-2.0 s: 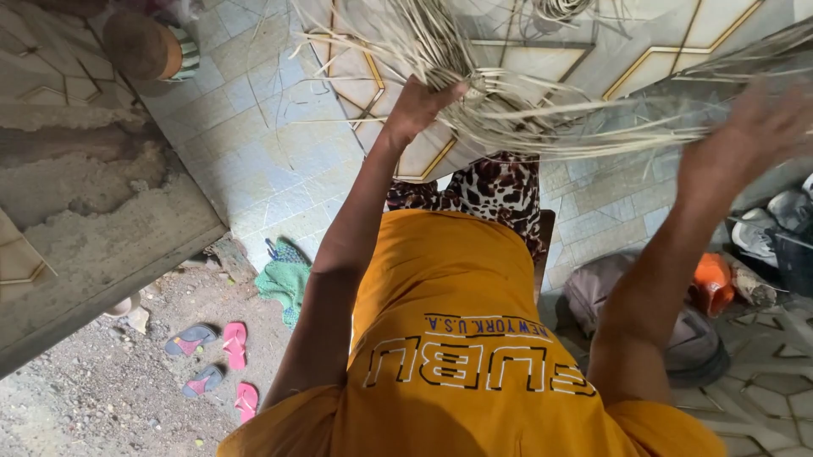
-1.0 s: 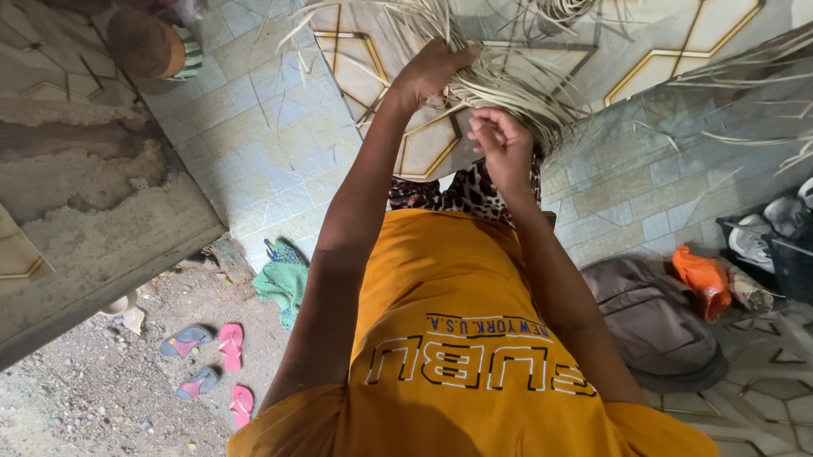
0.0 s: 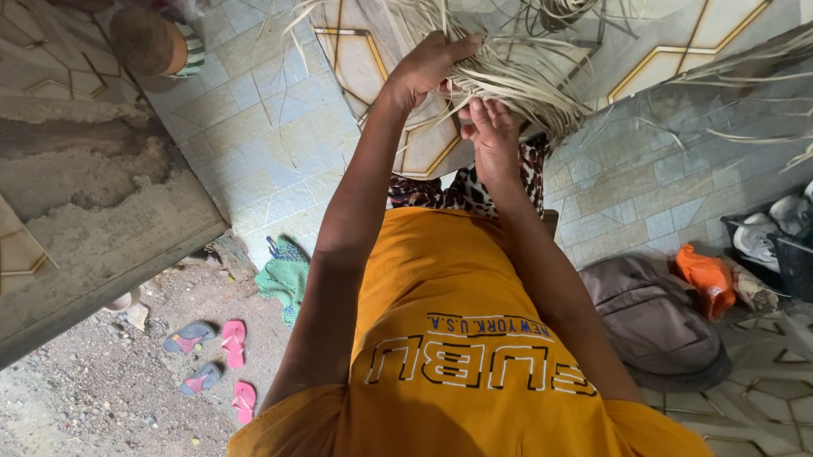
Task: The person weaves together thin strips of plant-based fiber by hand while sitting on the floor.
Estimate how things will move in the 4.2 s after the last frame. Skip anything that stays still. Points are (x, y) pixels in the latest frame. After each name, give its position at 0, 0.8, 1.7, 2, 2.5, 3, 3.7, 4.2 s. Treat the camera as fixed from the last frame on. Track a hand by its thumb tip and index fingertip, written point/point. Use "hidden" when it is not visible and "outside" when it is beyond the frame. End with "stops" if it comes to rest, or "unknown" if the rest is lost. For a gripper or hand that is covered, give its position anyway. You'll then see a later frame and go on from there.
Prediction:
partly woven fiber piece with long loose strands: (470, 69) (460, 75) (466, 90) stops
left hand: (483, 38)/(485, 61) (466, 63)/(423, 89) (463, 82)/(465, 87) (470, 84)/(465, 98) (461, 87)/(461, 91) (457, 71)/(468, 68) (462, 84)/(431, 110) (462, 88)/(425, 106)
right hand: (474, 103)/(474, 105) (468, 122)/(467, 125) (460, 126)/(473, 112) (467, 134)/(472, 109) (460, 131)/(472, 111) (460, 128)/(475, 109) (457, 131)/(471, 114) (457, 138)/(463, 119)

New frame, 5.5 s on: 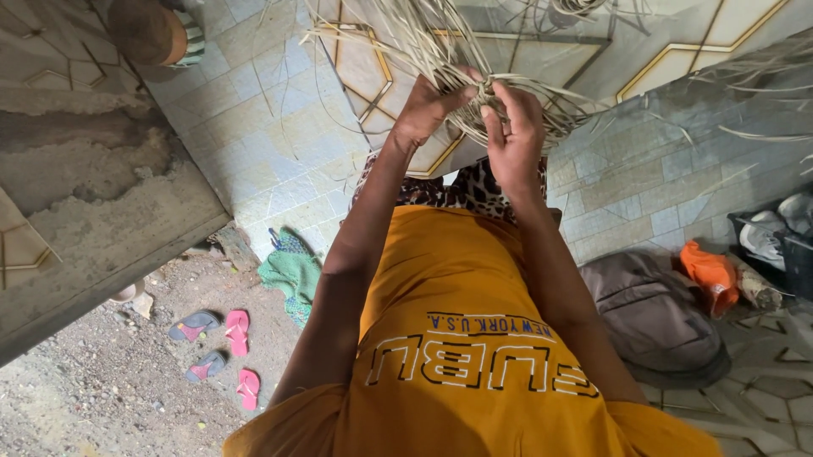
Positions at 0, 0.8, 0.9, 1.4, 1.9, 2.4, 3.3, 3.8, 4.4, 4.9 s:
partly woven fiber piece with long loose strands: (478, 91) (479, 91) (478, 92) (480, 91) (482, 88) (486, 76) (492, 63) (477, 81) (478, 63) (481, 75)
left hand: (478, 90)/(480, 78) (480, 97)/(481, 81) (482, 97)/(481, 82) (484, 83)/(464, 108) (490, 68)/(455, 97) (436, 77)/(446, 118) (476, 91)/(476, 83) outside (447, 79)/(441, 74) outside
right hand: (486, 107)/(498, 84) (488, 112)/(501, 88) (488, 111)/(498, 90) (496, 106)/(501, 88) (458, 135)/(508, 86) (494, 101)/(508, 76) (498, 99)/(516, 72) (492, 126)/(489, 90) (466, 112)/(491, 76) (474, 118)/(489, 86)

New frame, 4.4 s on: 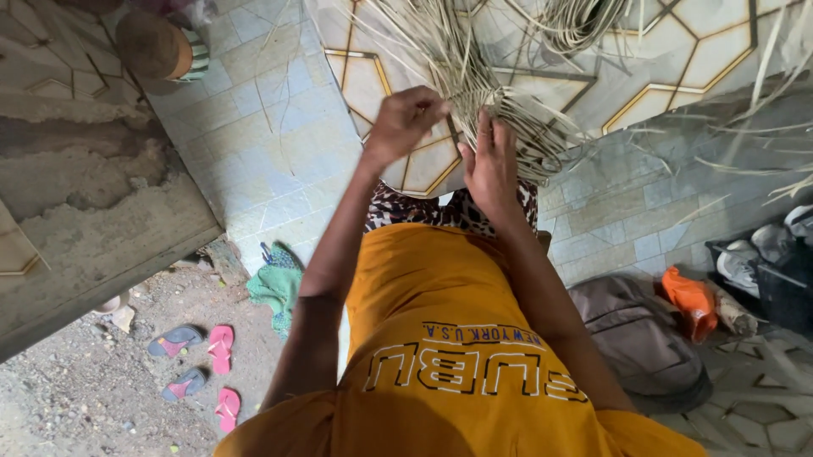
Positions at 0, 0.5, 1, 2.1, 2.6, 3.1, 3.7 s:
single thin fiber strip: hidden hidden hidden hidden hidden (521, 120) (498, 124)
left hand: (445, 113)/(439, 108) outside unknown
right hand: (461, 142)/(484, 112) (468, 149)/(483, 121) (472, 146)/(481, 112) (588, 69)/(578, 65) (578, 50)/(585, 54) (500, 165)/(493, 163) (428, 229)/(420, 230)

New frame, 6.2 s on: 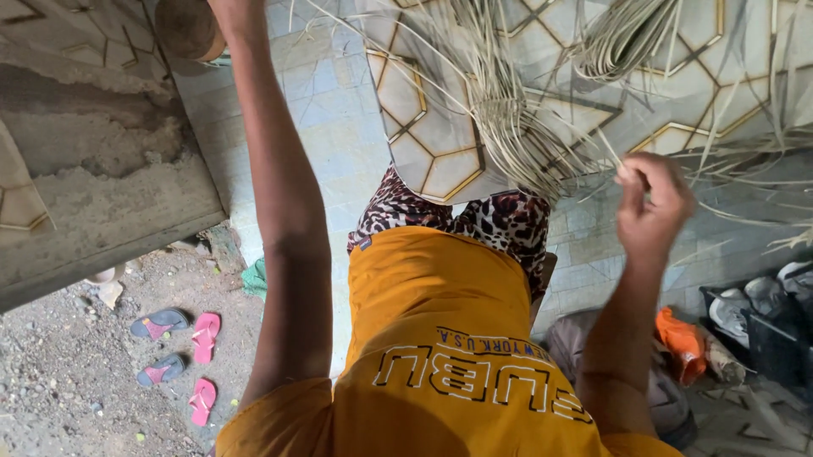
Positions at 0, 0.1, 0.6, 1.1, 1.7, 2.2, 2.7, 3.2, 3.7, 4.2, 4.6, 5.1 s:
tied, looped bundle of fiber strips: (625, 38) (625, 38) (625, 38) (625, 38) (620, 50) (614, 61) (607, 70) (604, 72) (617, 56) (620, 82) (642, 57) (642, 57)
single thin fiber strip: (587, 135) (598, 120) (512, 86) (696, 8) hidden hidden hidden hidden hidden hidden hidden hidden
single thin fiber strip: hidden hidden hidden hidden hidden hidden hidden hidden hidden hidden (547, 103) (529, 154)
left hand: (341, 22)/(345, 32) (379, 51)/(381, 61) (488, 26)/outside (643, 53)/(651, 63) (624, 62)/(635, 69) (618, 61)/(637, 59) (614, 63)/(633, 44) (623, 63)/(629, 46) (610, 98)/(619, 100) (522, 134)/(565, 122) (527, 124)/(534, 115) (518, 167)/(528, 187)
right hand: (634, 163)/(623, 163) (606, 153)/(601, 152) (556, 143)/(547, 146) outside/(715, 12) (662, 33)/(667, 39) (658, 37)/(665, 43) (647, 51)/(657, 59) (642, 40)/(642, 44) (649, 42)/(653, 36) (679, 34)/(687, 4) (568, 123)/(572, 116) (475, 234)/(472, 227)

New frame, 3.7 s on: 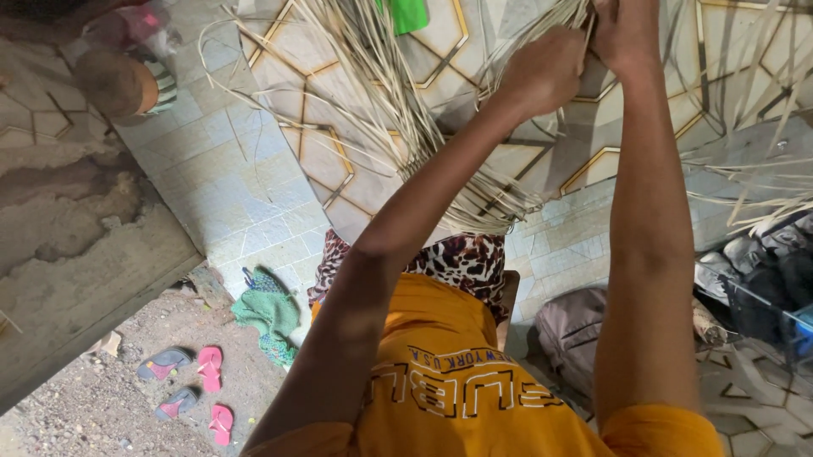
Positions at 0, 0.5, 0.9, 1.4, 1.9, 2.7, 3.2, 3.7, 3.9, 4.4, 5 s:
tied, looped bundle of fiber strips: (554, 30) (555, 66) (570, 41) (570, 41) (570, 41) (570, 41) (570, 41) (563, 28) stops
single thin fiber strip: hidden hidden (488, 92) (473, 155) (365, 168) (472, 107) outside hidden hidden hidden hidden
left hand: (558, 72)/(566, 74) (468, 128)/(511, 108) (468, 120)/(474, 109) (462, 172)/(477, 190) (311, 88)/(342, 111) outside outside/(577, 39) (580, 81)/(587, 93) (573, 85)/(590, 90) (567, 89)/(587, 91) (566, 88)/(584, 91)
right hand: (594, 0)/outside outside (515, 108)/(518, 101) (432, 243)/(430, 235) (425, 262)/(419, 262) (497, 215)/(504, 212) outside/(647, 13) outside outside outside outside

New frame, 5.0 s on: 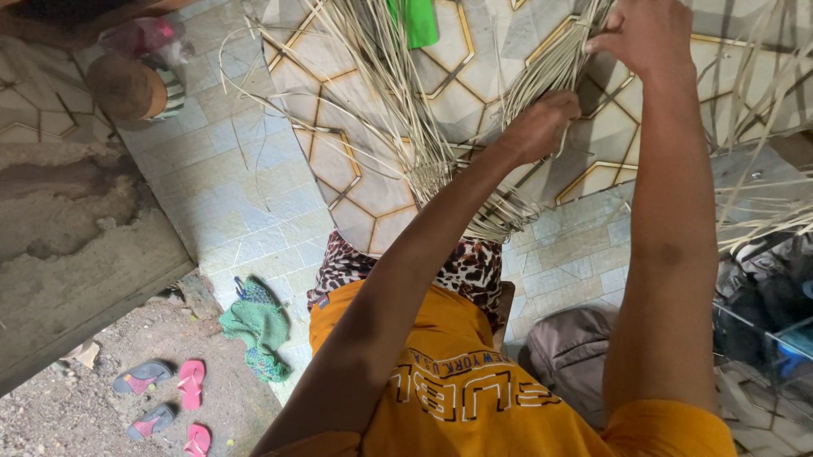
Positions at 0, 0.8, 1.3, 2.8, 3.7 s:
left hand: (556, 122)/(572, 126) (532, 152)/(526, 169) (511, 114)/(516, 119) (534, 108)/(540, 111) (523, 97)/(530, 97)
right hand: (585, 43)/(612, 37) (559, 86)/(623, 46) (567, 83)/(597, 41) (584, 91)/(587, 88) (544, 96)/(542, 92)

